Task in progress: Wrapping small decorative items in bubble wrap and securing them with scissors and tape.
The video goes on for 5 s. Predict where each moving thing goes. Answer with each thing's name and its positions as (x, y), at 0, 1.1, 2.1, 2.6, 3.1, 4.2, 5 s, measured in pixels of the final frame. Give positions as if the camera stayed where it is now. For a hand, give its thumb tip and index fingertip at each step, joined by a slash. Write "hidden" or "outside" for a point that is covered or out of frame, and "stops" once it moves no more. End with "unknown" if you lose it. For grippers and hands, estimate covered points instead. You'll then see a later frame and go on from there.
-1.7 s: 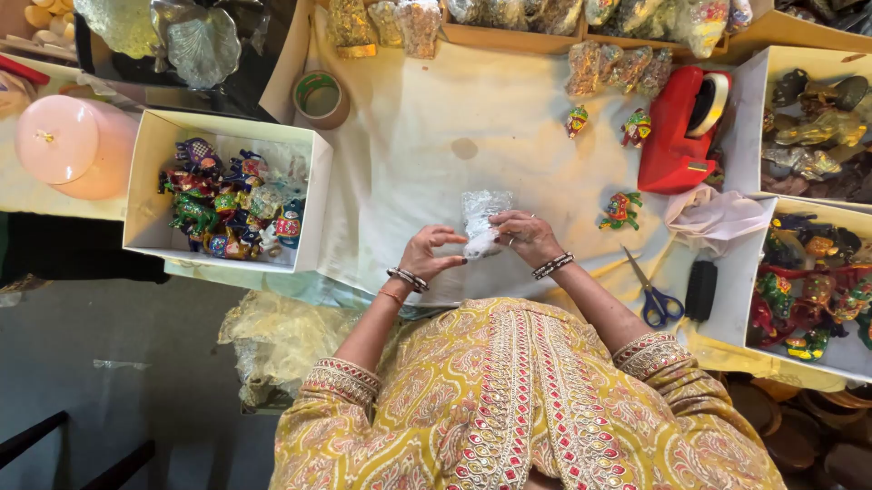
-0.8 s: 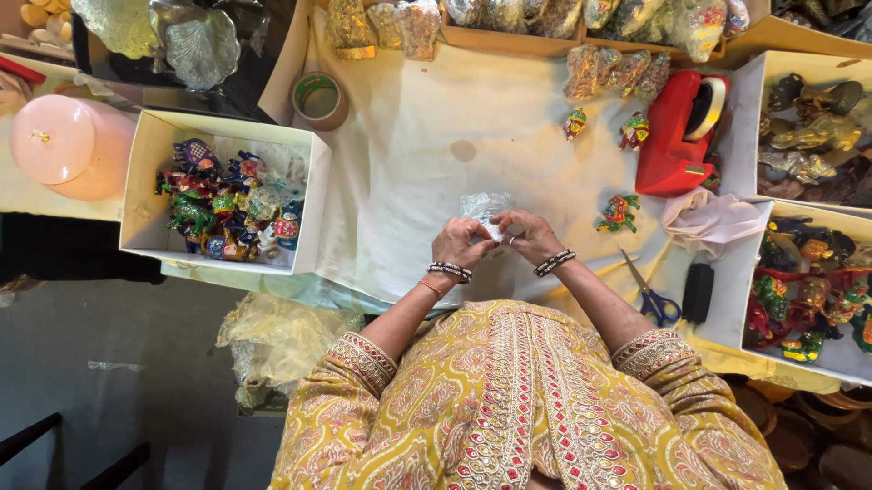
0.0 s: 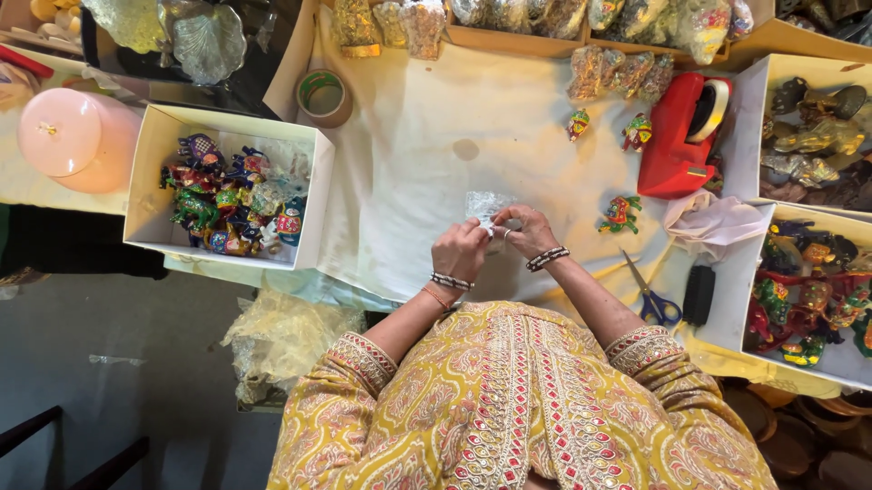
small figurine in bubble wrap: (486, 215) (490, 207) (495, 209) (503, 216) stops
right hand: (494, 230)/(499, 223) (496, 223)/(498, 218) (498, 227)/(498, 221) (682, 198)/(683, 194) (701, 157)/(706, 158) (694, 179)/(693, 185) (672, 203)/(671, 198)

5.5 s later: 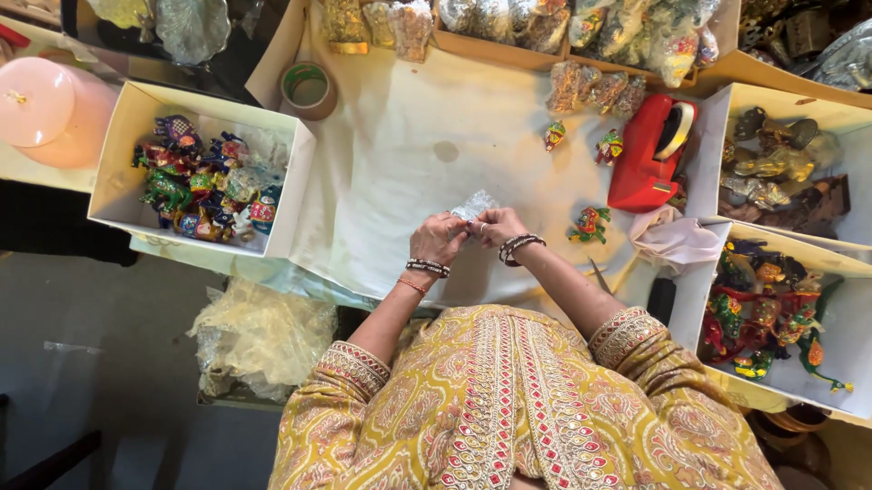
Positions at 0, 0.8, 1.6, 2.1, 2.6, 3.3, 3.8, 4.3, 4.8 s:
right hand: (472, 223)/(474, 227) (474, 233)/(488, 240) (478, 230)/(486, 230) (489, 234)/(481, 221) (548, 210)/(545, 204) (659, 168)/(658, 171) (669, 179)/(666, 190) (657, 191)/(656, 200) (618, 218)/(617, 209)

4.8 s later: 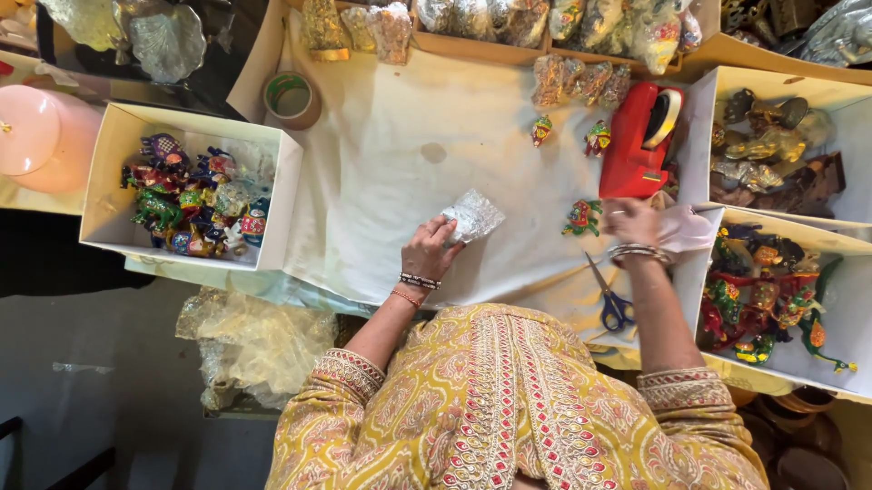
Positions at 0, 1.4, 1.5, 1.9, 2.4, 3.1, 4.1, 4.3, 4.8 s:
small figurine in bubble wrap: (470, 218) (465, 215) (467, 216) (465, 213) (467, 221) (480, 231) stops
left hand: (460, 247)/(455, 222) (462, 246)/(457, 222) (461, 246)/(454, 222) (459, 233)/(457, 223) (468, 238)/(435, 209) (477, 240)/(473, 225) (489, 254)/(487, 232) (486, 251)/(484, 232) (484, 254)/(483, 240)
right hand: (610, 211)/(609, 202) (473, 228)/(486, 237) (482, 226)/(489, 236) (479, 224)/(482, 232) (488, 234)/(489, 214) (483, 243)/(480, 220) (496, 233)/(494, 222) (498, 236)/(493, 223) (493, 235)/(504, 207)

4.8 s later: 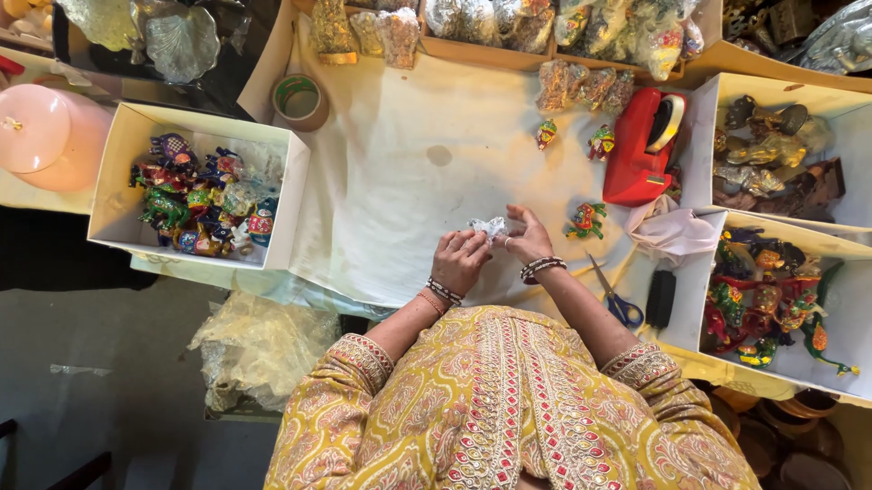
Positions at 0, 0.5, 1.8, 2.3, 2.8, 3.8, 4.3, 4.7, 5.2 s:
left hand: (488, 256)/(487, 242) (483, 259)/(485, 251) (490, 248)/(473, 219) (489, 245)/(488, 236) stops
right hand: (496, 238)/(507, 211) (494, 238)/(494, 228) (497, 239)/(494, 231) (495, 233)/(497, 229) (528, 225)/(529, 225) (652, 167)/(654, 174) (654, 176)/(654, 180) (654, 194)/(652, 202) (649, 205)/(653, 198)

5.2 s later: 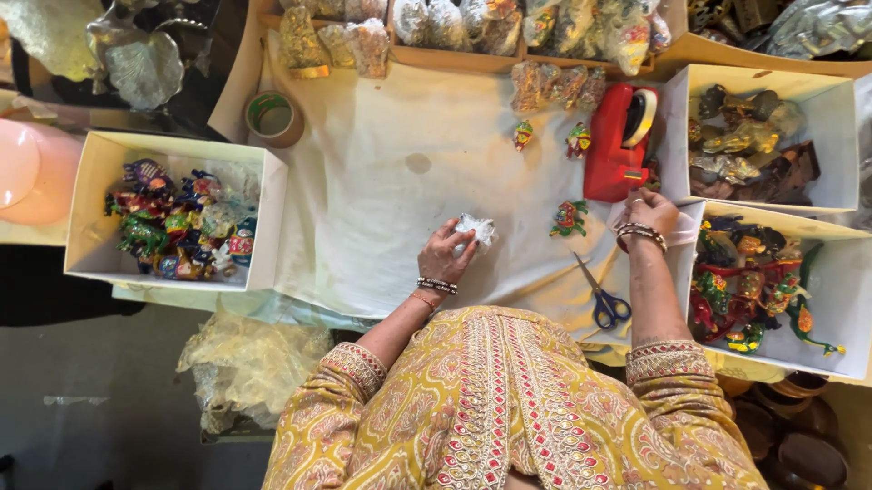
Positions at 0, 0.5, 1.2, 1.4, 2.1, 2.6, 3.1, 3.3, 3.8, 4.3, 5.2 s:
small figurine in bubble wrap: (476, 230) (479, 230) (481, 228) (482, 229) (479, 229) (482, 230) (482, 227) (480, 225) (462, 217) (432, 211) (430, 175)
left hand: (474, 243)/(472, 233) (479, 243)/(476, 235) (479, 246)/(474, 229) (480, 247)/(475, 230) (479, 245)/(473, 229) (480, 243)/(477, 231) (478, 242)/(482, 231) (480, 245)/(480, 233) (465, 238)/(449, 210) (409, 217)/(426, 209) (413, 180)/(417, 171)
right hand: (633, 194)/(636, 187) (540, 225)/(537, 226) (482, 236)/(490, 246) (482, 237)/(492, 247) (485, 241)/(495, 254) (486, 241)/(487, 252) (487, 244)/(487, 252) (486, 242)/(488, 252) (492, 240)/(491, 252) (493, 238)/(493, 251) (482, 244)/(484, 213)

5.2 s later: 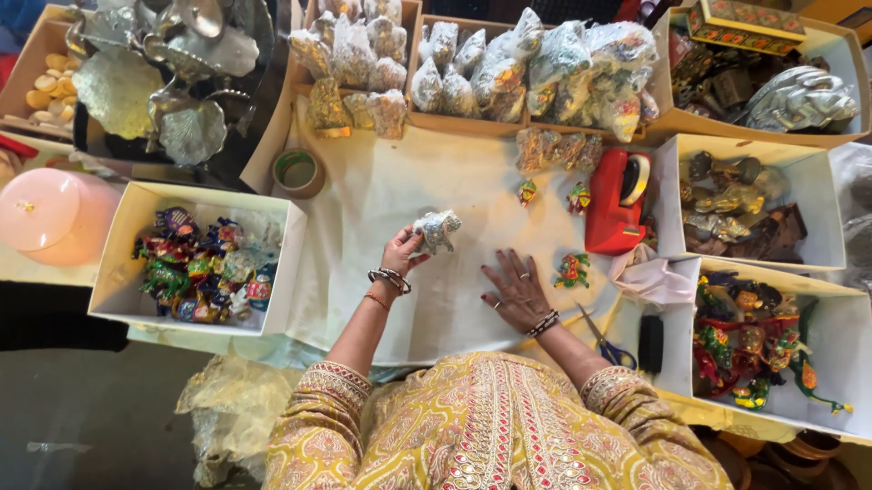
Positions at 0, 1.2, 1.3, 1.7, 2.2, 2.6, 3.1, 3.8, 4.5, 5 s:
small figurine in bubble wrap: (436, 230) (442, 40) (442, 40) (442, 40) (442, 40) (442, 40) hidden hidden hidden hidden
left hand: (419, 234)/(423, 225) (476, 44)/(483, 10) (475, 54)/(484, 22) (466, 272)/(462, 238) (461, 309)/(456, 277) (458, 307)/(451, 276) (460, 303)/(454, 274) (440, 346)/(440, 328) (242, 394)/(237, 383) (299, 396)/(279, 376)
right hand: (485, 297)/(486, 268) (482, 297)/(486, 267) (483, 297)/(486, 267) (480, 295)/(483, 264) (479, 295)/(481, 264) (523, 338)/(520, 315) (530, 348)/(528, 322) (545, 336)/(543, 317) (556, 329)/(556, 307) (559, 324)/(559, 300)

